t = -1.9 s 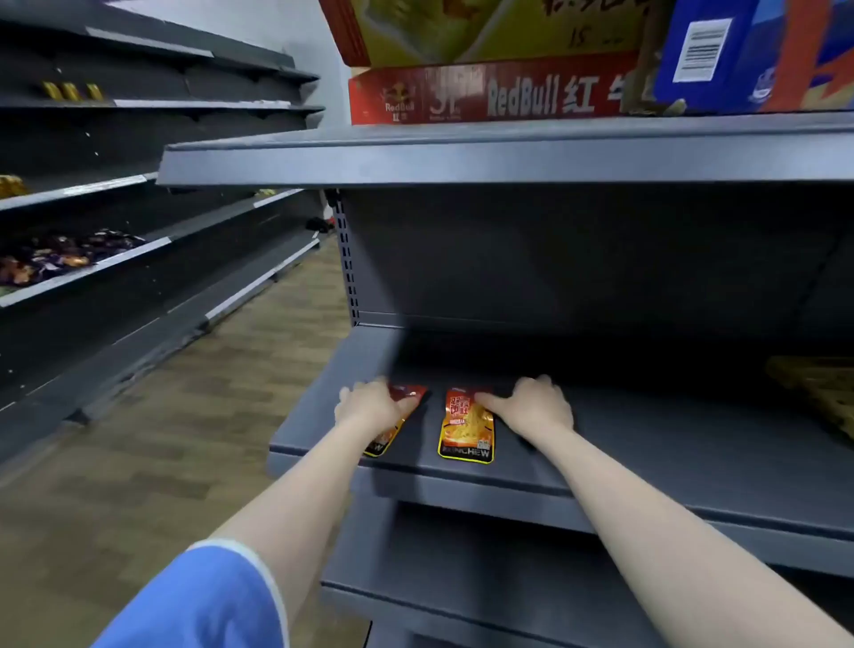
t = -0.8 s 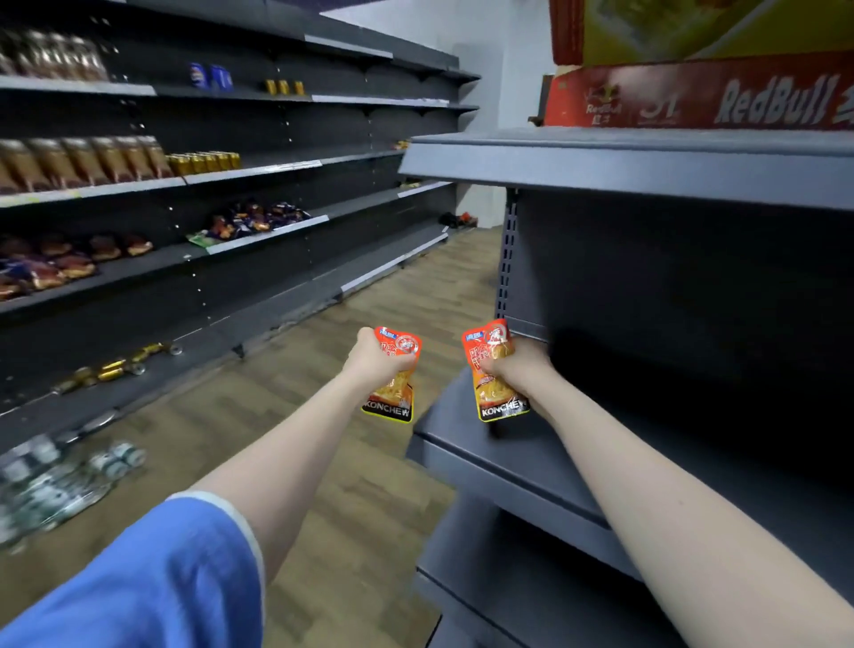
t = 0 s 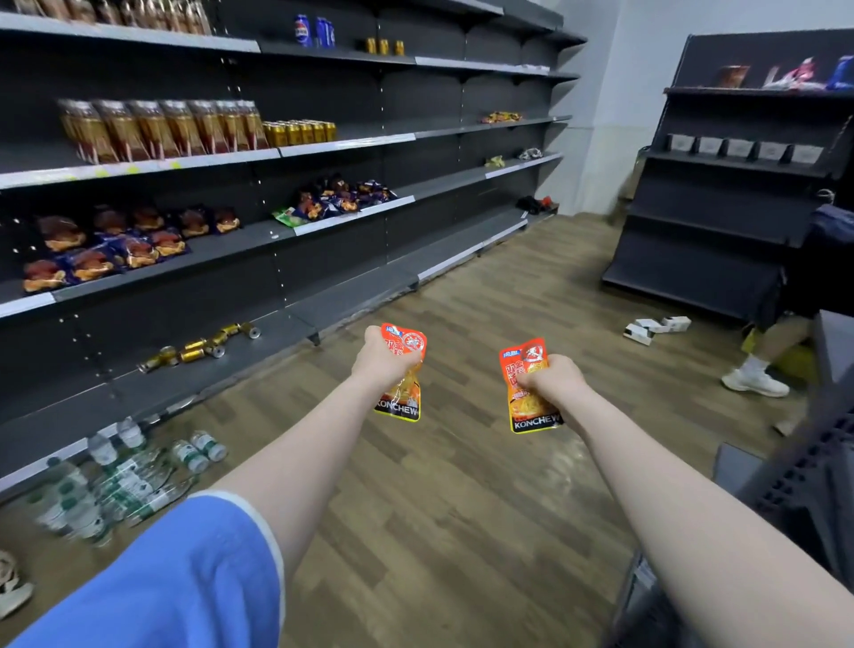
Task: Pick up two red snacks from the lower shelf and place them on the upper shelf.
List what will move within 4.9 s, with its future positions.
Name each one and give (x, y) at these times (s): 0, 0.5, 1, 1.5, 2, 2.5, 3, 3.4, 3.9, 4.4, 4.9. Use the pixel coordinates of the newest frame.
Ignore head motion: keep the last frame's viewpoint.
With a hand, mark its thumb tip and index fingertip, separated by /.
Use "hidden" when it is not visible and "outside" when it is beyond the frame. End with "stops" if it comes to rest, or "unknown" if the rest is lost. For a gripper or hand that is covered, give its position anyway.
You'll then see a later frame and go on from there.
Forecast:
red Konchew snack packet: (402, 374) (431, 275) (440, 226) (439, 183) (457, 160) (445, 145) (426, 128) (411, 125) (396, 129) (392, 133) (391, 134)
red Konchew snack packet: (530, 386) (505, 279) (495, 231) (481, 188) (490, 161) (470, 147) (450, 126) (435, 117) (421, 118) (416, 121) (414, 124)
left hand: (421, 351)/(385, 335) (445, 257)/(419, 251) (449, 214)/(431, 210) (446, 174)/(432, 171) (462, 153)/(449, 151) (449, 139)/(437, 138) (429, 122)/(419, 121) (413, 119)/(402, 120) (398, 124)/(388, 124) (393, 127)/(384, 129) (390, 128)/(380, 130)
right hand: (513, 380)/(522, 372) (493, 279)/(499, 276) (486, 230)/(491, 230) (476, 189)/(479, 190) (485, 163)/(487, 162) (465, 150)/(466, 150) (444, 129)/(444, 130) (427, 121)/(427, 120) (413, 122)/(413, 121) (409, 126)/(408, 126) (407, 129)/(406, 129)

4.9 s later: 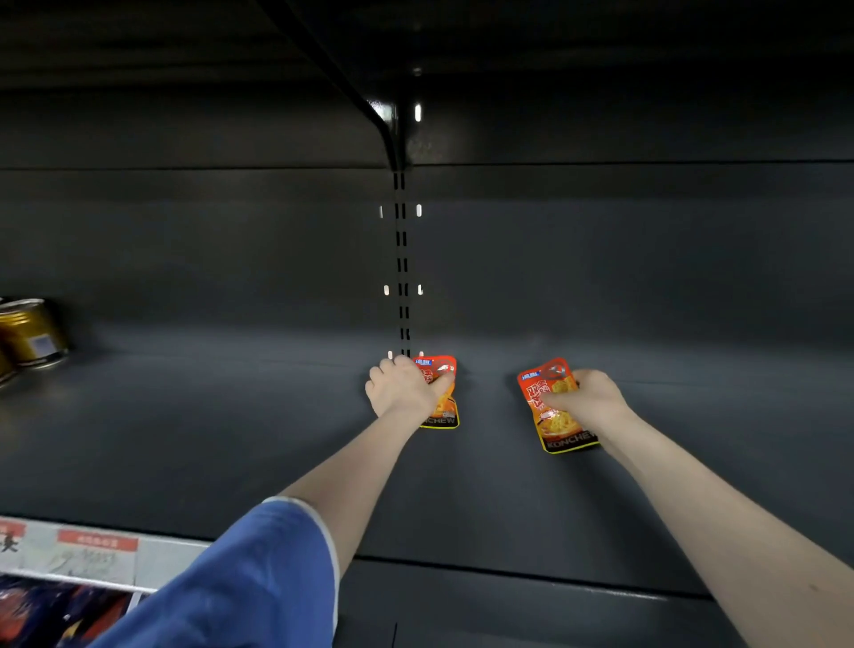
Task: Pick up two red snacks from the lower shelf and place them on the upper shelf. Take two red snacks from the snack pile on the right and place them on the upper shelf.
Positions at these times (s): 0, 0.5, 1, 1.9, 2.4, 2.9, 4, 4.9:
red Konchew snack packet: (558, 406) (540, 405) (431, 420) (429, 412) (453, 413) stops
left hand: (446, 368)/(400, 365) (412, 353)/(385, 361) (316, 382)/(299, 389) (336, 372)/(324, 377) (477, 371)/(455, 368) outside outside outside
right hand: (537, 397)/(546, 395) (528, 397)/(537, 389) (425, 408)/(440, 406) (440, 388)/(459, 392) (664, 438)/(667, 429) outside outside outside

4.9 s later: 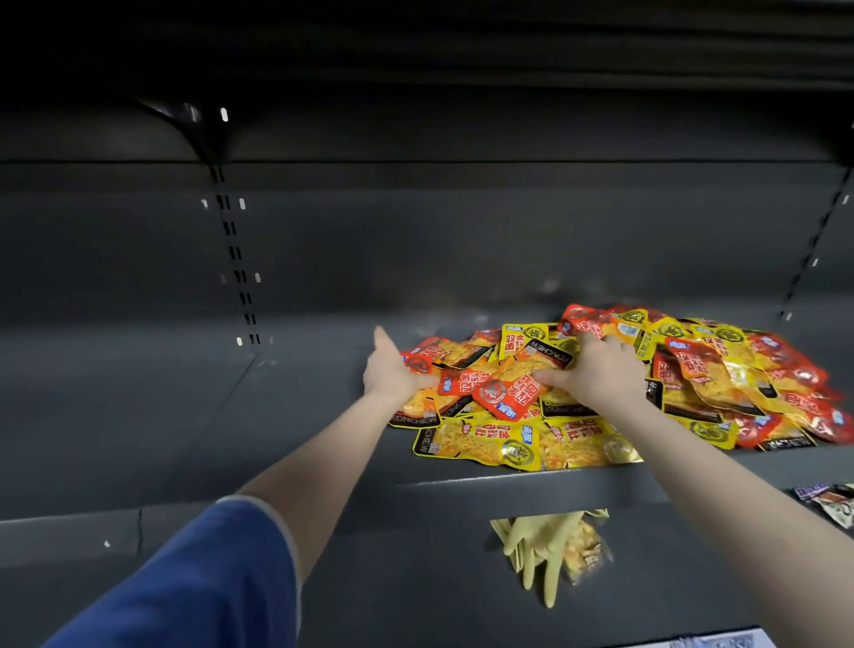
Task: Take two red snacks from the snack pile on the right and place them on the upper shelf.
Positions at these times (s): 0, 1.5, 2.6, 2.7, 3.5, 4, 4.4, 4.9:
red Konchew snack packet: (418, 397) (359, 378) outside outside outside outside outside outside
red Konchew snack packet: (522, 381) (519, 340) outside outside outside outside outside outside
left hand: (441, 376)/(377, 332) (372, 370)/(353, 355) outside outside outside outside outside outside
right hand: (530, 370)/(582, 344) (513, 351)/(530, 334) outside outside outside outside outside outside

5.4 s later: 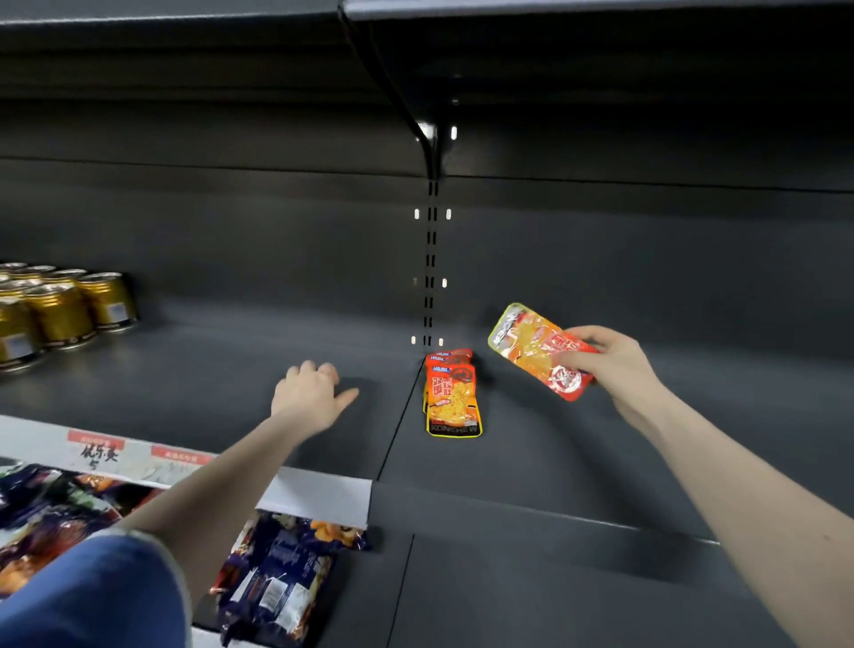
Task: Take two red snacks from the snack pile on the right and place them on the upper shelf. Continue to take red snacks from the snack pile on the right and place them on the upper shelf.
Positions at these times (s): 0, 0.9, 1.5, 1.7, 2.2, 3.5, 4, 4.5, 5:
red Konchew snack packet: (542, 351) (440, 419) (447, 425) (447, 424) (446, 424) hidden hidden hidden hidden
left hand: (355, 384)/(331, 378) (340, 386)/(328, 374) (339, 384)/(328, 374) (339, 385)/(328, 375) (350, 377)/(337, 372) outside outside outside outside
right hand: (552, 360)/(555, 338) (456, 400)/(459, 377) (451, 397)/(477, 388) (454, 394)/(471, 396) (469, 384)/(495, 382) outside outside outside outside

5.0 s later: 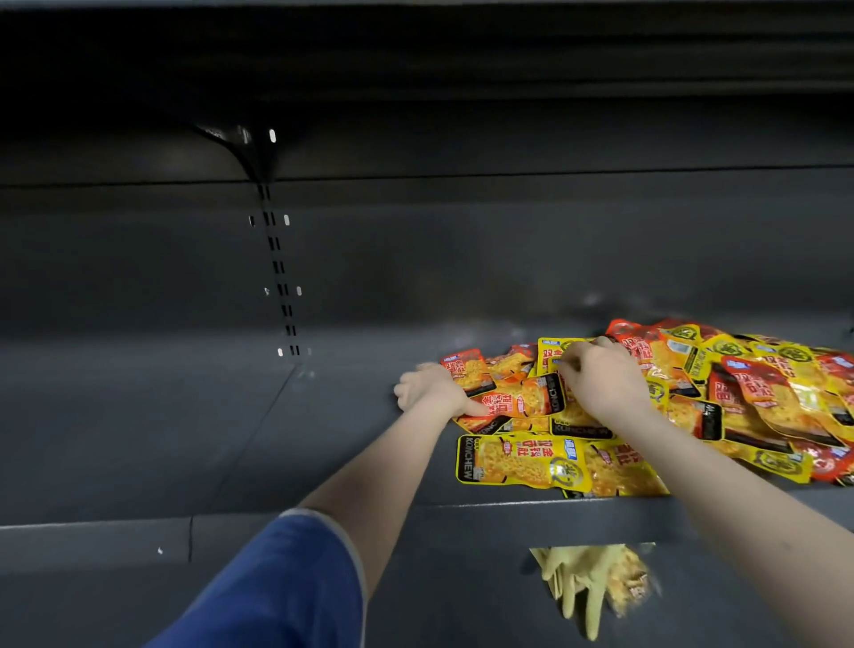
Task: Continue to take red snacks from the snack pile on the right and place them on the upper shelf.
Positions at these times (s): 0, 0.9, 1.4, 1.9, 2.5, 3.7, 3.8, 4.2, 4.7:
red Konchew snack packet: (478, 420) (407, 402) (374, 391) (300, 409) outside outside outside outside outside
red Konchew snack packet: (518, 398) (518, 398) (479, 413) (466, 395) (59, 418) outside outside outside outside
left hand: (494, 402)/(418, 377) (385, 368)/(378, 384) (380, 375)/(377, 374) (312, 379)/(310, 385) outside outside outside outside outside
right hand: (562, 356)/(568, 357) (456, 375)/(499, 395) (447, 406)/(475, 384) (447, 381)/(451, 369) (63, 400)/(93, 383) outside outside outside outside

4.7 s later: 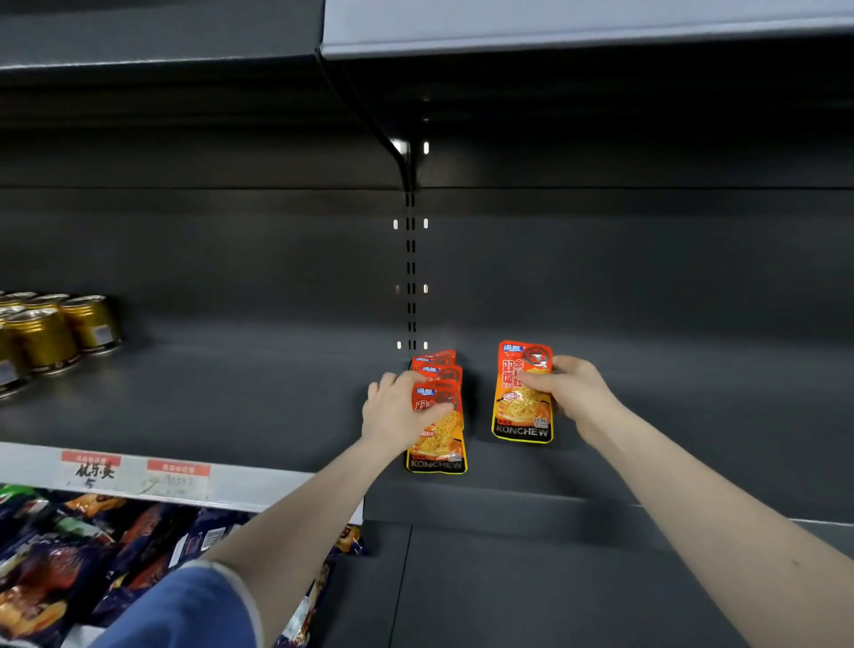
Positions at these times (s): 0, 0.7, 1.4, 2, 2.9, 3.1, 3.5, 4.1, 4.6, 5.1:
red Konchew snack packet: (436, 428) hidden hidden (427, 402) (427, 402) (427, 402) hidden hidden hidden hidden
red Konchew snack packet: (523, 391) (438, 430) (437, 439) (432, 440) (432, 441) (434, 440) (432, 428) (432, 428) hidden hidden
left hand: (449, 401)/(422, 374) (344, 388)/(324, 385) (346, 388)/(329, 390) (346, 389)/(328, 391) (349, 387)/(331, 389) (350, 386)/(334, 384) (397, 355)/(379, 346) (852, 408)/(793, 386) outside outside
right hand: (516, 377)/(524, 367) (433, 413)/(444, 407) (431, 425)/(453, 435) (425, 418)/(452, 423) (425, 410)/(443, 421) (431, 404)/(452, 407) (546, 401)/(561, 395) outside outside outside

